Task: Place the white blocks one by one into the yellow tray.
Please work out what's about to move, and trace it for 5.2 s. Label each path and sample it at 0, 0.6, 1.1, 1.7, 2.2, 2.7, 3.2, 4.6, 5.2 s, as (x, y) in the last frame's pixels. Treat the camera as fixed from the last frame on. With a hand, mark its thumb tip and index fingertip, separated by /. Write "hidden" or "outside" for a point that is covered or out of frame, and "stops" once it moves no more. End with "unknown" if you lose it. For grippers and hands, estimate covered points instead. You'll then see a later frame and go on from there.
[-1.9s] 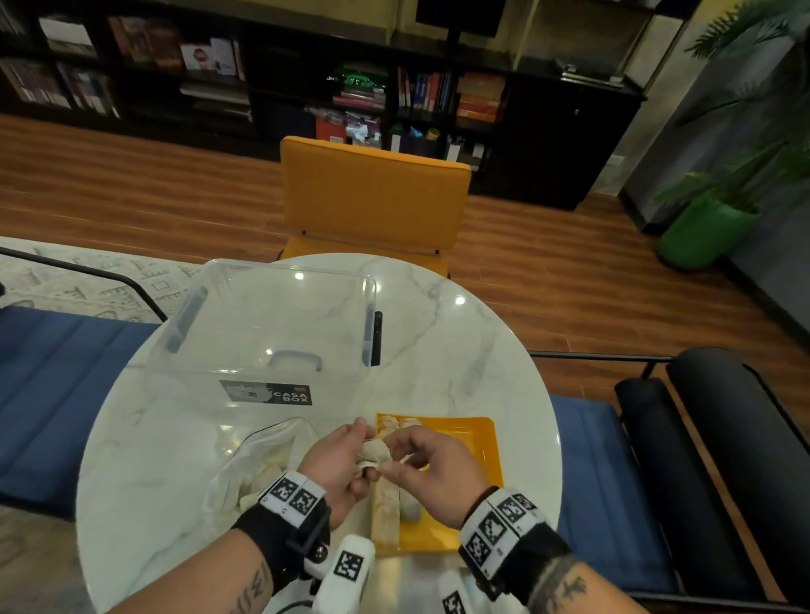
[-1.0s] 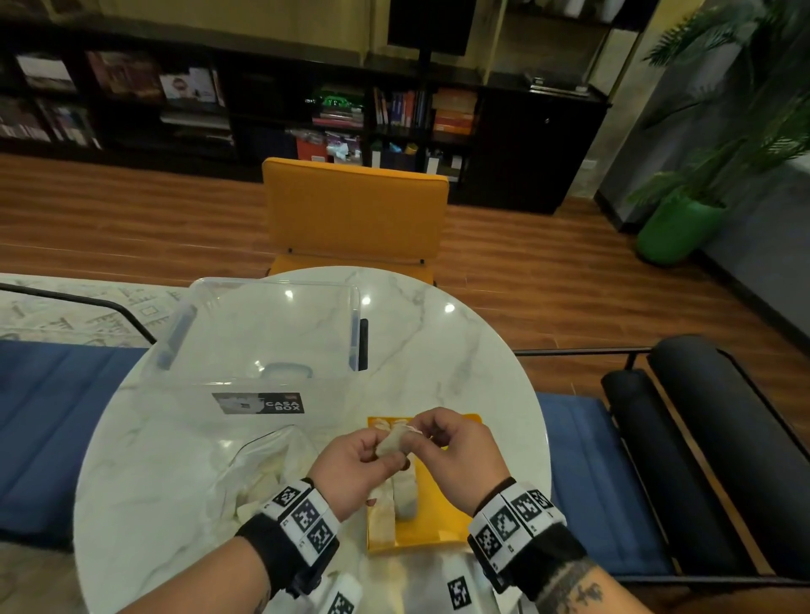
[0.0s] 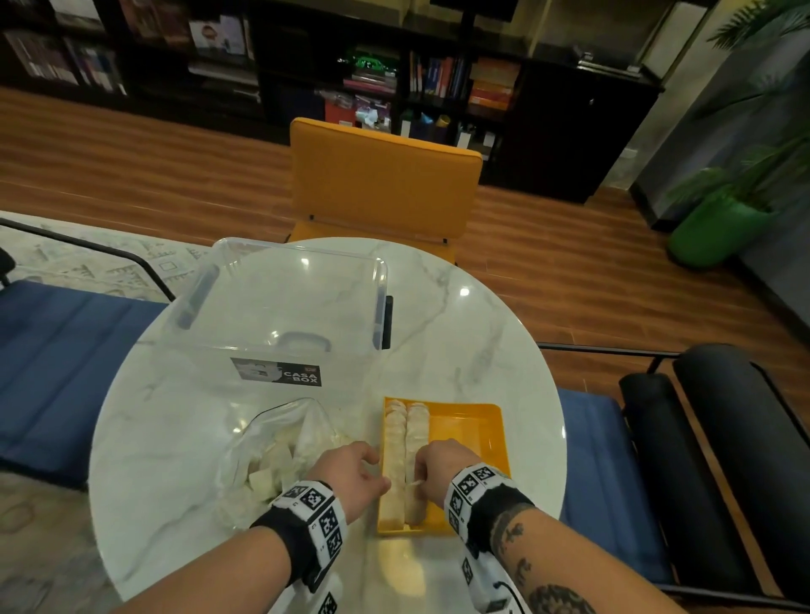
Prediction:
white block: hidden (370, 471) (408, 433) (432, 446) (432, 457) (420, 508) (417, 511) stops
left hand: (389, 477)/(378, 454) (372, 436)/(379, 439) (421, 441)/(404, 364) (428, 452)/(434, 441) (402, 444)/(404, 432) (393, 479)/(382, 437) (391, 481)/(384, 437) (278, 491)/(296, 442) (285, 453)/(286, 441)
right hand: (423, 487)/(420, 480) (420, 458)/(422, 448) (412, 427)/(420, 440) (439, 421)/(436, 426) (438, 446)/(437, 450) (428, 493)/(423, 492) (428, 491)/(428, 480) (430, 524)/(425, 524) (426, 526)/(424, 524)

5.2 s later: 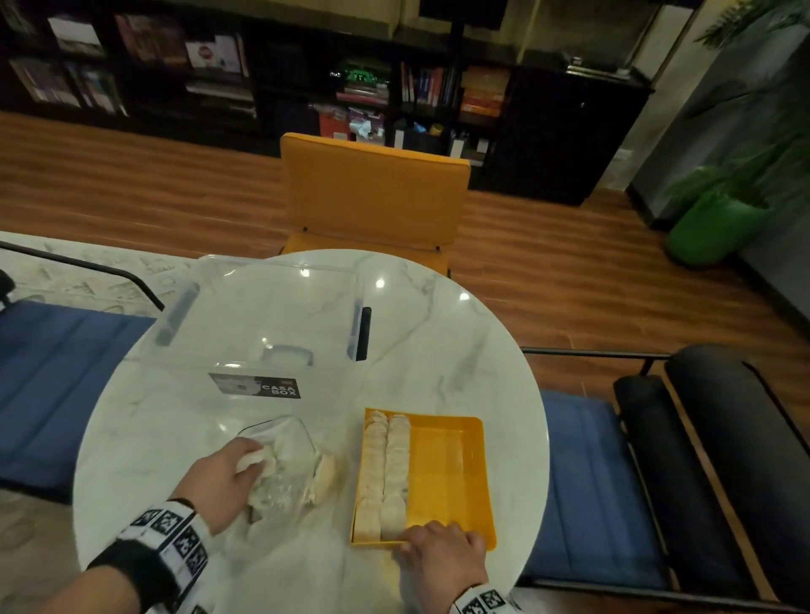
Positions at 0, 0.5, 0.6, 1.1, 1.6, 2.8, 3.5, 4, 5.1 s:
white block: hidden hidden hidden (302, 447) (373, 421) (425, 439) (423, 437) hidden (420, 434)
white block: hidden hidden hidden hidden hidden (350, 446) (351, 446) (384, 412) (436, 474)
left hand: (261, 465)/(263, 453) (250, 448)/(249, 450) (245, 445)/(242, 447) (289, 409)/(297, 418) (337, 414)/(345, 415) (372, 450)/(360, 427) (368, 446)/(363, 428) (389, 415)/(385, 413) (369, 437)/(360, 426)
right hand: (402, 536)/(403, 533) (402, 538)/(397, 542) (402, 538)/(398, 538) (351, 521)/(359, 478) (380, 404)/(376, 407) (429, 437)/(430, 433) (433, 430)/(438, 433) (387, 410)/(391, 420) (438, 459)/(431, 451)

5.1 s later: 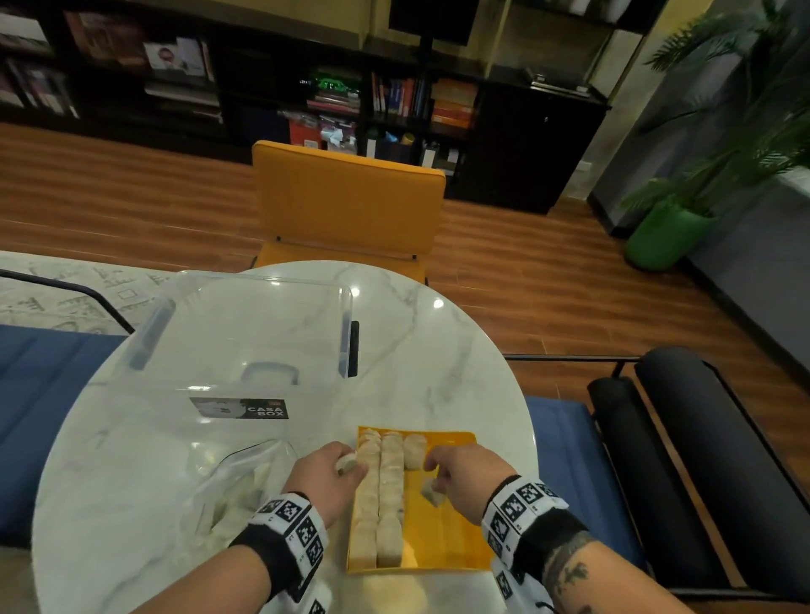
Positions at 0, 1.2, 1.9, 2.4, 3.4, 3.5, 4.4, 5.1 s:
white block: (433, 491) (408, 459) hidden hidden hidden hidden hidden hidden
white block: (346, 462) (349, 452) (410, 457) (422, 464) (413, 472) (414, 473) hidden hidden
white block: hidden hidden hidden hidden hidden hidden (357, 476) (387, 460)
left hand: (363, 457)/(352, 446) (366, 453)/(361, 460) (410, 477)/(406, 439) (378, 469)/(375, 463) (363, 489)/(354, 464) (363, 488)/(354, 462) (365, 454)/(366, 424) (389, 477)/(390, 459)
right hand: (435, 476)/(427, 468) (397, 430)/(395, 426) (412, 437)/(405, 438) (434, 458)/(430, 456) (420, 450)/(417, 447) (419, 449)/(418, 445) (376, 467)/(379, 470) (396, 438)/(394, 438)

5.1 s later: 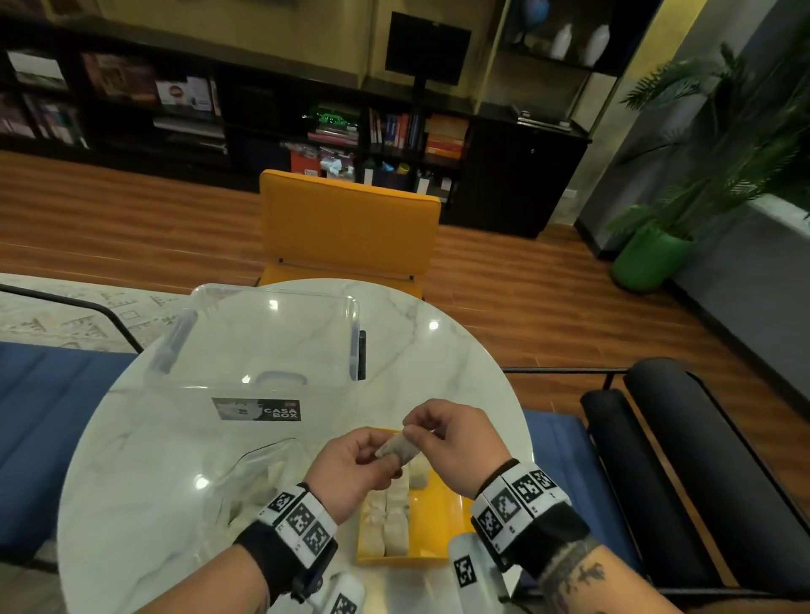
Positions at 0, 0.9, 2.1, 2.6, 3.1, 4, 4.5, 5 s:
white block: (399, 447) (430, 513) (420, 481) (420, 481) (420, 481) (420, 481) (420, 481) hidden
white block: hidden hidden hidden hidden hidden (244, 482) (246, 468) (373, 473)
left hand: (400, 463)/(401, 448) (373, 476)/(375, 443) (369, 485)/(373, 440) (237, 468)/(257, 467) (253, 545)/(270, 489) (271, 489)/(265, 478) (268, 460)/(258, 457) (366, 445)/(373, 438)
right hand: (406, 426)/(405, 426) (435, 503)/(432, 499) (403, 531)/(408, 525) (402, 539)/(408, 560) (403, 540)/(405, 562) (402, 538)/(403, 559) (401, 539)/(407, 563) (394, 476)/(391, 461)

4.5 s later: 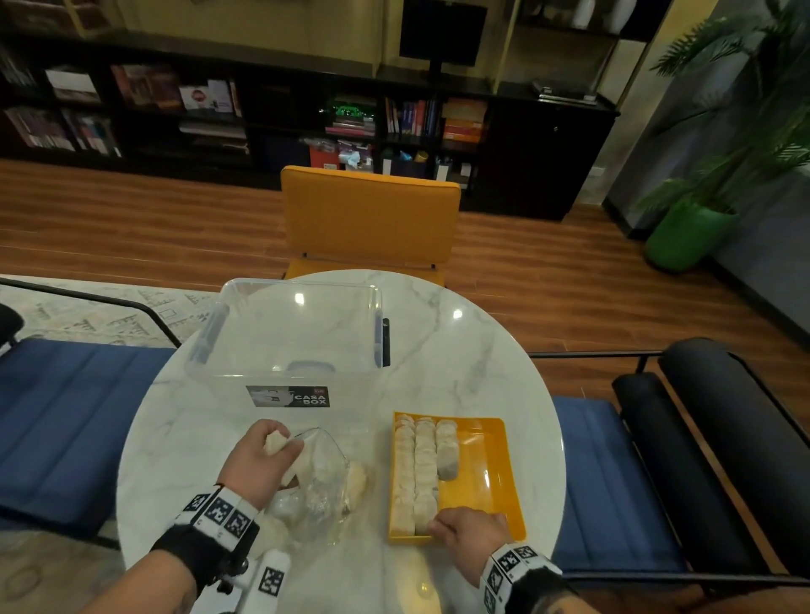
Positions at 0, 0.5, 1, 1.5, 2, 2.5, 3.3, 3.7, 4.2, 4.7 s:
white block: (281, 451) (401, 454) (454, 405) (443, 428) (461, 503) (449, 472) hidden hidden hidden hidden
white block: hidden hidden hidden hidden hidden (386, 458) (400, 451) (411, 450) (411, 454) (425, 440)
left hand: (300, 443)/(291, 440) (393, 428)/(399, 421) (423, 406)/(416, 406) (441, 433)/(430, 435) (405, 459)/(393, 437) (404, 459)/(393, 436) (404, 419)/(413, 427) (405, 412)/(425, 429) (417, 415)/(428, 428) (432, 440)/(426, 439)
right hand: (430, 518)/(436, 542) (421, 458)/(418, 443) (454, 390)/(460, 397) (447, 414)/(445, 408) (463, 491)/(462, 488) (454, 458)/(452, 453) (406, 449)/(416, 442) (409, 456)/(427, 420) (422, 439)/(428, 442) (427, 429)/(429, 424)

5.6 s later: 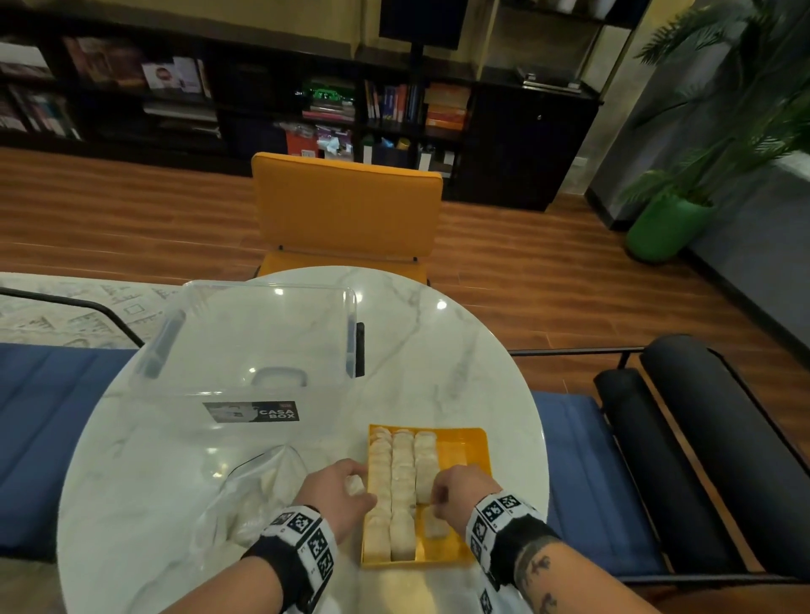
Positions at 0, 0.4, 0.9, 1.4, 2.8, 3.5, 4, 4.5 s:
white block: (434, 520) (429, 502) (428, 507) (428, 507) (428, 507) hidden hidden hidden
white block: hidden (353, 486) (361, 468) (389, 480) (409, 452) (434, 513) (429, 514) (427, 518)
white block: hidden hidden (346, 474) (360, 459) (378, 447) (350, 462) (355, 473) (370, 464)
left hand: (375, 491)/(366, 464) (376, 494)/(366, 468) (362, 441)/(376, 444) (394, 465)/(397, 454) (404, 455)/(399, 434) (371, 463)/(368, 459) (362, 451)/(370, 455) (372, 459)/(380, 452)
right hand: (439, 504)/(434, 500) (434, 484)/(429, 478) (405, 458)/(410, 452) (394, 461)/(402, 464) (421, 428)/(424, 447) (439, 499)/(432, 496) (433, 486)/(427, 484) (422, 467)/(424, 463)

